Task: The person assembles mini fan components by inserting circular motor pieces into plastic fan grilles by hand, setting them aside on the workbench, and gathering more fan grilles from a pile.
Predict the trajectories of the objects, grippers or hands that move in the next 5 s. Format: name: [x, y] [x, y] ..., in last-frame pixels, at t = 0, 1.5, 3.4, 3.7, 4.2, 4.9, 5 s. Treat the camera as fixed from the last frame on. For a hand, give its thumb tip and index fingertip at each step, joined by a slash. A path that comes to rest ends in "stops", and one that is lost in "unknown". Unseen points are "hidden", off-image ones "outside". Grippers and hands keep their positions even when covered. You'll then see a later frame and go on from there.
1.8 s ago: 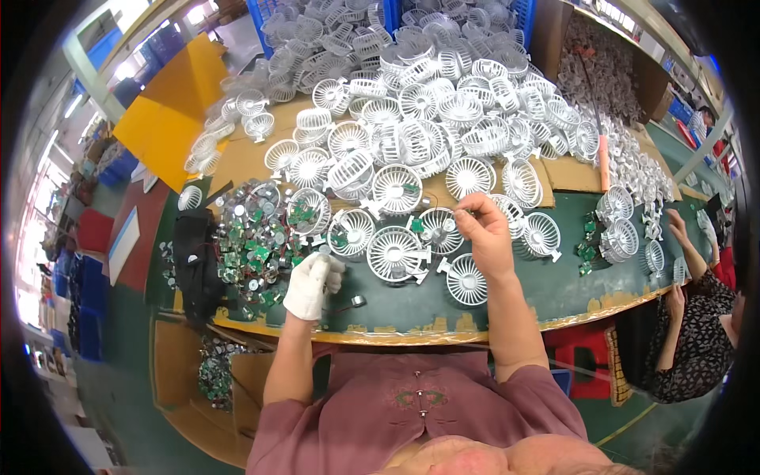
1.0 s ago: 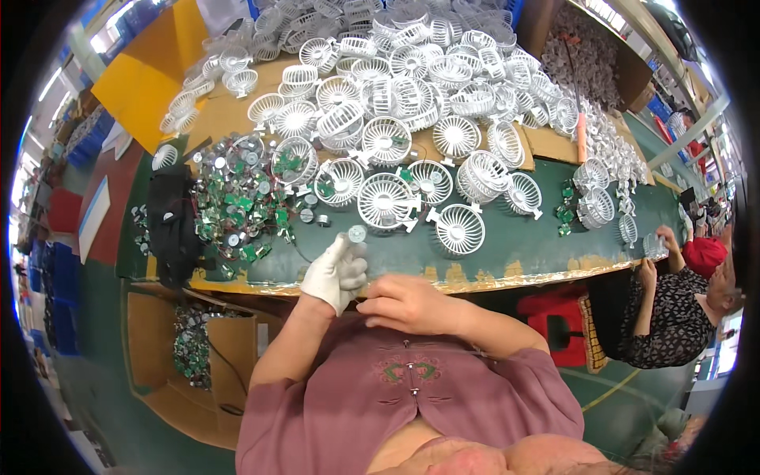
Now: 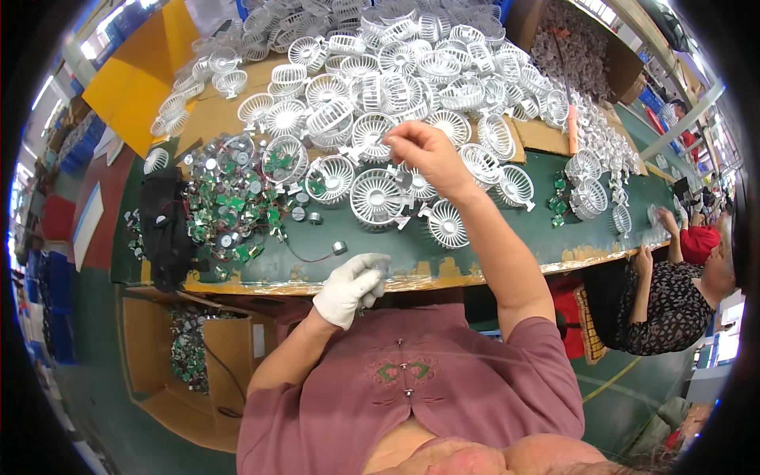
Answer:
white fan grille: [449, 223] [408, 257] stops
round motor with wired circuit board: [381, 268] [359, 259] hidden hidden [410, 259] stops
left hand: [377, 270]/[385, 259] [363, 266]/[362, 248] [387, 278]/[390, 264] stops
right hand: [390, 141]/[384, 142] [408, 289]/[407, 262] [408, 274]/[414, 261] [410, 277]/[412, 261] [406, 291]/[406, 260] stops

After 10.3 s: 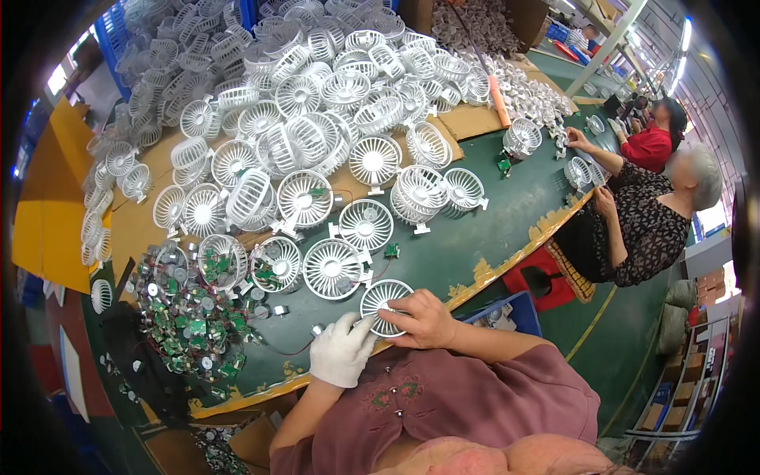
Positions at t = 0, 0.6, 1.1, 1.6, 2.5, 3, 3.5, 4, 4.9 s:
white fan grille: [387, 308] [387, 308] [387, 307] [387, 309] [499, 217] [515, 200] stops
white fan grille: [332, 268] [332, 268] [332, 268] [332, 268] [332, 268] [332, 268] [332, 268] [332, 268] [393, 313]
round motor with wired circuit board: [384, 308] [384, 308] [384, 307] [383, 309] [497, 220] [512, 202] stops
round motor with wired circuit board: [317, 330] [317, 330] [317, 330] [317, 330] [309, 319] [308, 315] [302, 318] [288, 322] [336, 350]
round motor with wired circuit board: hidden hidden hidden hidden [364, 276] [362, 272] [369, 227] [376, 187] [406, 238]
left hand: [373, 334]/[371, 319] [372, 335]/[369, 319] [370, 335]/[370, 319] [369, 337]/[369, 321] [321, 334]/[307, 316] [316, 320]/[300, 305] [311, 318]/[296, 315] [292, 318]/[269, 312] [334, 339]/[324, 339]
right hand: [389, 336]/[382, 313] [388, 337]/[382, 313] [389, 335]/[382, 312] [387, 338]/[382, 315] [499, 239]/[497, 223] [410, 254]/[404, 248] [342, 236]/[337, 236] [389, 176]/[388, 172] [392, 353]/[389, 340]

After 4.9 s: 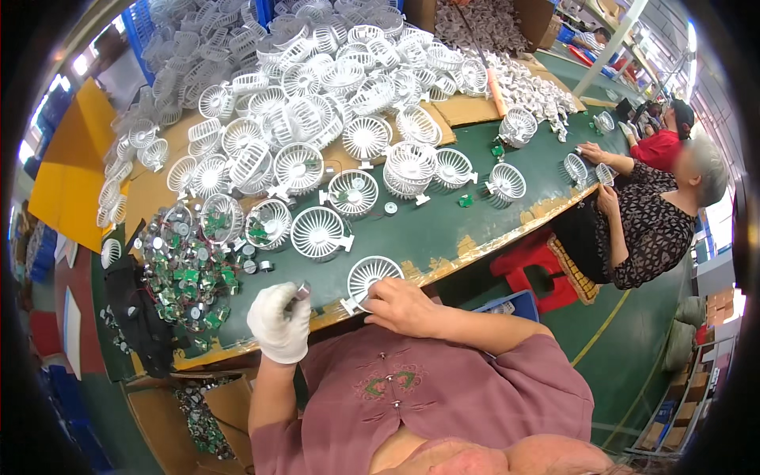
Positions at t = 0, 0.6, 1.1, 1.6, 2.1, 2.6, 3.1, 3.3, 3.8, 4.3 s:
white fan grille: [375, 283] [370, 282] [367, 275] [366, 285] [366, 282] [465, 212] [471, 207] stops
round motor with wired circuit board: [302, 292] [338, 294] [367, 295] hidden hidden hidden [470, 209] stops
round motor with wired circuit board: [391, 208] [391, 208] [391, 208] [391, 208] [391, 208] [391, 208] [390, 213] [404, 180] [320, 285] [289, 291]
left hand: [308, 291]/[295, 286] [333, 297]/[329, 289] [360, 311]/[360, 295] [356, 313]/[350, 294] [356, 308]/[349, 294] [348, 297]/[347, 281] [354, 302]/[352, 290] [351, 300]/[349, 286] [329, 300]/[314, 272] [291, 287]/[292, 276]
right hand: [370, 321]/[367, 306] [366, 317]/[358, 297] [362, 306]/[355, 284] [372, 294]/[374, 287] [372, 295]/[375, 286] [453, 209]/[451, 203] [390, 221]/[390, 205] [399, 194]/[401, 176] [339, 301]/[308, 292] [361, 236]/[339, 225]

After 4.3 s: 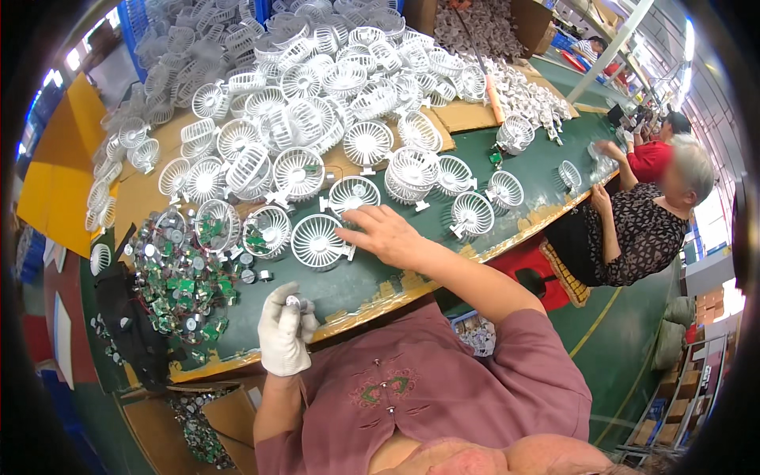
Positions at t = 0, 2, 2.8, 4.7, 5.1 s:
white fan grille: [318, 241] [368, 287] [371, 287] [476, 208] [476, 208]
round motor with wired circuit board: [293, 303] hidden hidden [475, 210] [475, 210]
left hand: [294, 298]/[293, 285] [353, 313]/[351, 294] [355, 313]/[355, 298] [336, 221]/[321, 219] [330, 220]/[327, 223]
right hand: [363, 244]/[341, 233] [370, 298]/[369, 285] [373, 300]/[372, 289] [407, 247]/[404, 220] [368, 235]/[362, 211]

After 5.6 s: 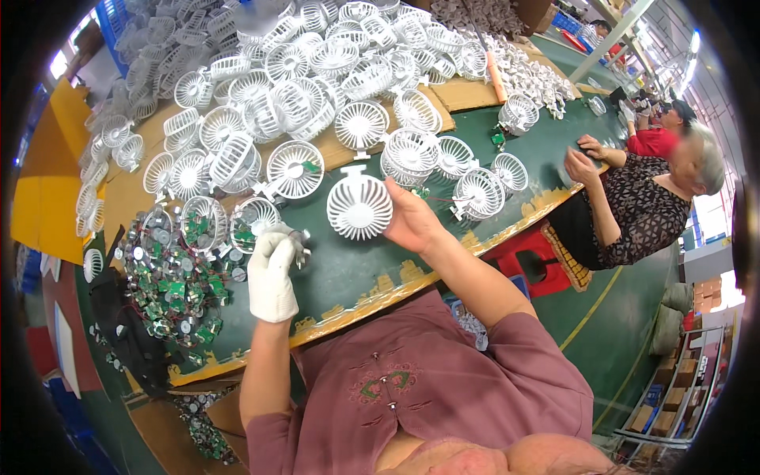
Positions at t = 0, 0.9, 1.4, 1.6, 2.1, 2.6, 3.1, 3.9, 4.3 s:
white fan grille: [360, 207] [357, 267] [359, 266] [359, 266] [359, 266] [355, 271] [357, 273] [428, 236] [487, 190]
round motor with wired circuit board: [299, 239] [306, 273] [358, 300] [363, 305] [370, 318] [353, 274] [382, 261] [426, 241] [486, 194]
left hand: [288, 239]/[294, 246] [298, 301]/[304, 305] [334, 336]/[333, 336] [333, 342]/[329, 343] [354, 341]/[347, 295] [361, 308]/[341, 279] [344, 296]/[341, 284] [352, 292]/[345, 270] [351, 292]/[345, 275]
right hand: [389, 177]/[360, 184] [357, 304]/[350, 288] [356, 313]/[341, 289] [358, 316]/[345, 301] [364, 333]/[359, 306] [364, 279]/[359, 264] [367, 284]/[364, 270] [427, 271]/[419, 250] [482, 214]/[485, 193]

